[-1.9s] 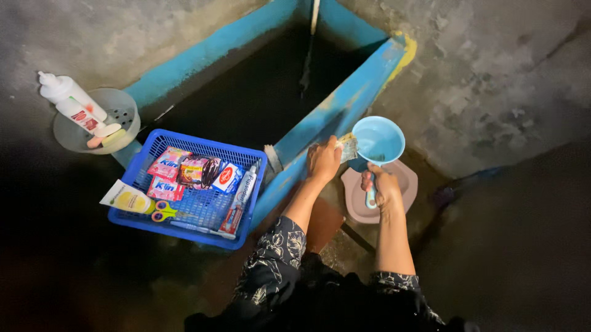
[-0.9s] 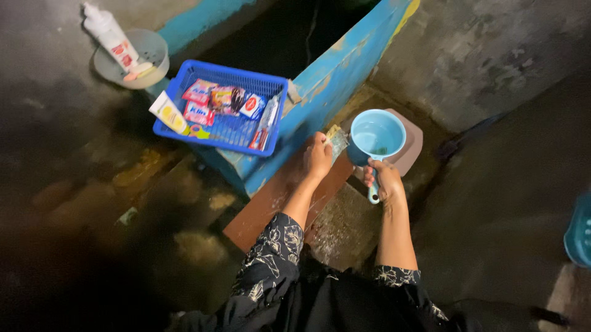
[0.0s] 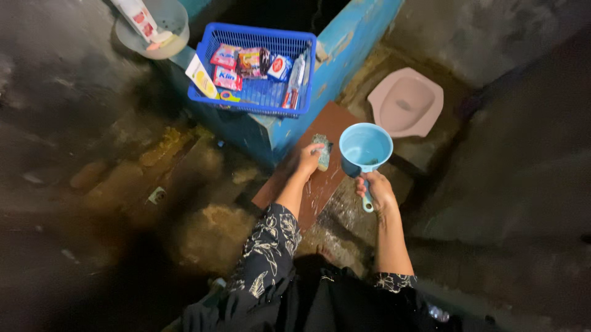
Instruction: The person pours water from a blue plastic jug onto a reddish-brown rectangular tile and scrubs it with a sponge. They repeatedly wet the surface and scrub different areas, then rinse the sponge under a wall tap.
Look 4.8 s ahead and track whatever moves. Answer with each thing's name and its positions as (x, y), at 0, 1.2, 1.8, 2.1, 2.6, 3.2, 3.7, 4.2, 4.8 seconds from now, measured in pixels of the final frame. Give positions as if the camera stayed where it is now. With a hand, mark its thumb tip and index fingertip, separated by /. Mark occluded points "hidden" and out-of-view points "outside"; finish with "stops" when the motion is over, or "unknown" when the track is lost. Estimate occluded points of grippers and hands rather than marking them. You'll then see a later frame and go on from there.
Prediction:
light blue plastic jug with long handle: (366, 148) (356, 142) (345, 141) (333, 142) (326, 152) (324, 165) (318, 158) (323, 164) (328, 153)
yellow and green sponge: (321, 152) (324, 140) (318, 129) (315, 135) (308, 143) (302, 152) (303, 161) (303, 169) (311, 165)
left hand: (321, 150)/(326, 144) (325, 131)/(324, 134) (322, 141)/(321, 138) (313, 140)/(311, 137) (306, 150)/(304, 147) (305, 163)/(304, 159) (300, 156)/(301, 153) (298, 150)/(298, 157) (306, 158)/(307, 155)
right hand: (364, 174)/(363, 175) (357, 172)/(358, 170) (351, 166)/(350, 167) (358, 176)/(348, 180) (352, 202)/(343, 207) (356, 190)/(347, 196) (343, 171)/(335, 178) (335, 182)/(335, 180) (335, 171)/(337, 170)

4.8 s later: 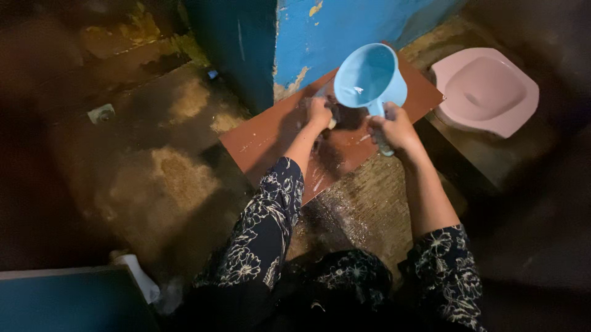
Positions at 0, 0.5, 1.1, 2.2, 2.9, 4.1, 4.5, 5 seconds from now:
light blue plastic jug with long handle: (369, 78) (374, 89) (393, 84) (446, 90) (449, 79) (350, 88) (316, 85) (274, 114)
yellow and green sponge: (331, 118) (317, 105) (321, 117) (316, 128) (316, 130) (305, 110) (304, 114) (303, 120)
left hand: (328, 105)/(330, 101) (315, 111)/(319, 106) (312, 115)/(320, 110) (316, 134)/(315, 123) (315, 135)/(314, 125) (315, 108)/(310, 102) (282, 84)/(298, 84) (249, 112)/(246, 103)
right hand: (371, 117)/(375, 116) (379, 127)/(383, 126) (396, 111)/(397, 112) (443, 105)/(441, 105) (442, 94)/(441, 94) (363, 114)/(360, 119) (333, 117)/(330, 120) (290, 145)/(290, 147)

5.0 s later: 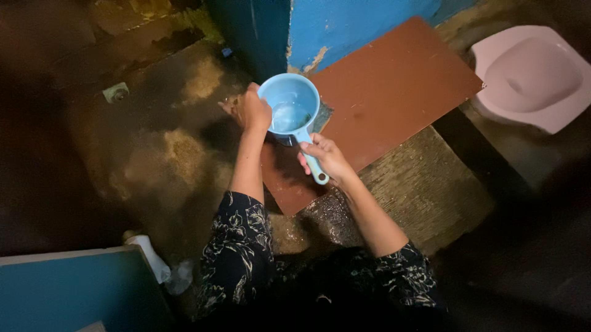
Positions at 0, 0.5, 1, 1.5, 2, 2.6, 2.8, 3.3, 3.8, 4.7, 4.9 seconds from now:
light blue plastic jug with long handle: (288, 106) (272, 101) (273, 111) (275, 115) (275, 112) (274, 110) (274, 109) (274, 108) (273, 107) (272, 112) (257, 112)
yellow and green sponge: (322, 116) (322, 116) (306, 129) (359, 123) (403, 106) (309, 148) (310, 151) (384, 91) (406, 75) (303, 153) (313, 146)
left hand: (261, 102)/(258, 91) (246, 89)/(243, 81) (248, 96)/(248, 88) (251, 100)/(250, 92) (239, 104)/(253, 66) (246, 99)/(268, 72) (248, 99)/(272, 70) (248, 98)/(274, 66) (253, 94)/(275, 67) (251, 95)/(281, 71) (258, 91)/(288, 68)
right hand: (304, 143)/(303, 146) (303, 132)/(296, 137) (300, 137)/(303, 124) (363, 129)/(357, 123) (402, 111)/(414, 93) (308, 165)/(310, 143) (323, 171)/(303, 155) (386, 106)/(377, 90) (394, 87)/(404, 68) (314, 177)/(298, 160) (327, 167)/(307, 151)

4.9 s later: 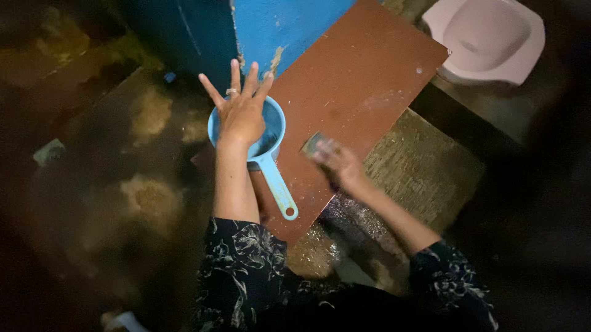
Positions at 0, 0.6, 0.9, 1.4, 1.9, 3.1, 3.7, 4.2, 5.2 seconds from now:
light blue plastic jug with long handle: (249, 128) (240, 120) (238, 121) (230, 116) (232, 113) (238, 107) (235, 107) stops
yellow and green sponge: (317, 148) (386, 78) (391, 86) (366, 97) (299, 137) (428, 48) (370, 42) (294, 111) (342, 14)
left hand: (245, 106)/(270, 74) (272, 102)/(298, 68) (276, 107)/(299, 76) (281, 109)/(298, 77) (283, 110)/(300, 78) (280, 104)/(298, 66) (279, 103)/(296, 63) (278, 99)/(295, 62) (278, 98)/(294, 58)
right hand: (336, 166)/(312, 154) (383, 94)/(379, 85) (388, 99)/(386, 91) (373, 118)/(363, 102) (299, 155)/(286, 141) (428, 60)/(428, 44) (366, 51)/(369, 33) (301, 113)/(290, 103) (348, 21)/(340, 10)

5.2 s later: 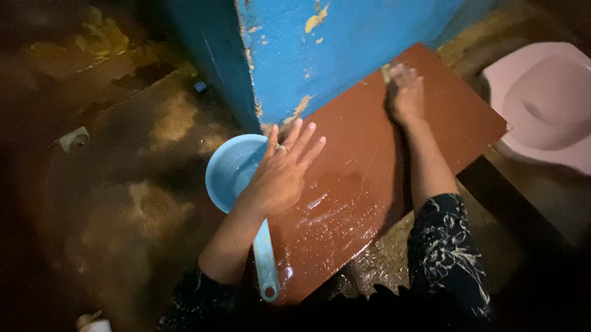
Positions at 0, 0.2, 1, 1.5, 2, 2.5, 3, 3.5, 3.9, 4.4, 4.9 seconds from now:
light blue plastic jug with long handle: (244, 173) (246, 171) (250, 171) (247, 173) (244, 173) (238, 182) (251, 174) stops
yellow and green sponge: (392, 74) (412, 59) (444, 71) (464, 109) (463, 133) (368, 155) (340, 168) (355, 127) (303, 170) (408, 167) (318, 191)
left hand: (296, 174)/(323, 138) (297, 172)/(324, 136) (299, 169)/(325, 138) (297, 171)/(325, 141) (296, 172)/(320, 142) (291, 177)/(286, 136) (218, 161)/(218, 136) (218, 161)/(227, 127) (215, 160)/(227, 128) (219, 158)/(224, 135) (218, 161)/(224, 146)
right hand: (397, 83)/(390, 70) (412, 71)/(413, 53) (440, 83)/(448, 67) (466, 118)/(469, 104) (466, 143)/(468, 129) (374, 168)/(370, 152) (356, 178)/(353, 166) (348, 143)/(355, 125) (303, 185)/(297, 172) (420, 170)/(411, 175) (330, 204)/(319, 192)

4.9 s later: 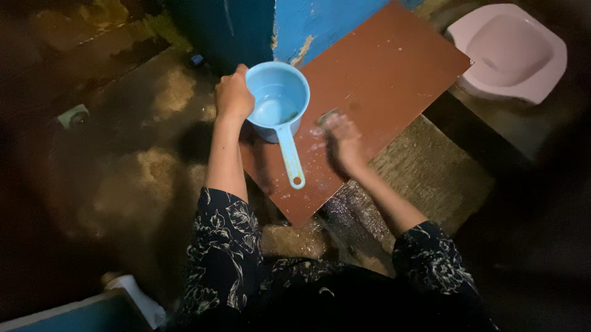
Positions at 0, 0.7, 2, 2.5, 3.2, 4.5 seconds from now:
light blue plastic jug with long handle: (274, 98) (280, 82) (282, 83) (281, 84) (279, 87) (286, 100)
yellow and green sponge: (328, 120) (325, 145) (319, 128) (300, 139) (267, 160) (358, 134)
left hand: (243, 89)/(247, 75) (247, 74)/(248, 57) (247, 75)/(248, 56) (246, 74)/(247, 55) (246, 76)/(247, 58) (259, 84)/(262, 74)
right hand: (339, 131)/(328, 120) (349, 142)/(338, 143) (337, 132)/(337, 123) (318, 97)/(325, 78) (289, 172)/(281, 161) (357, 130)/(357, 128)

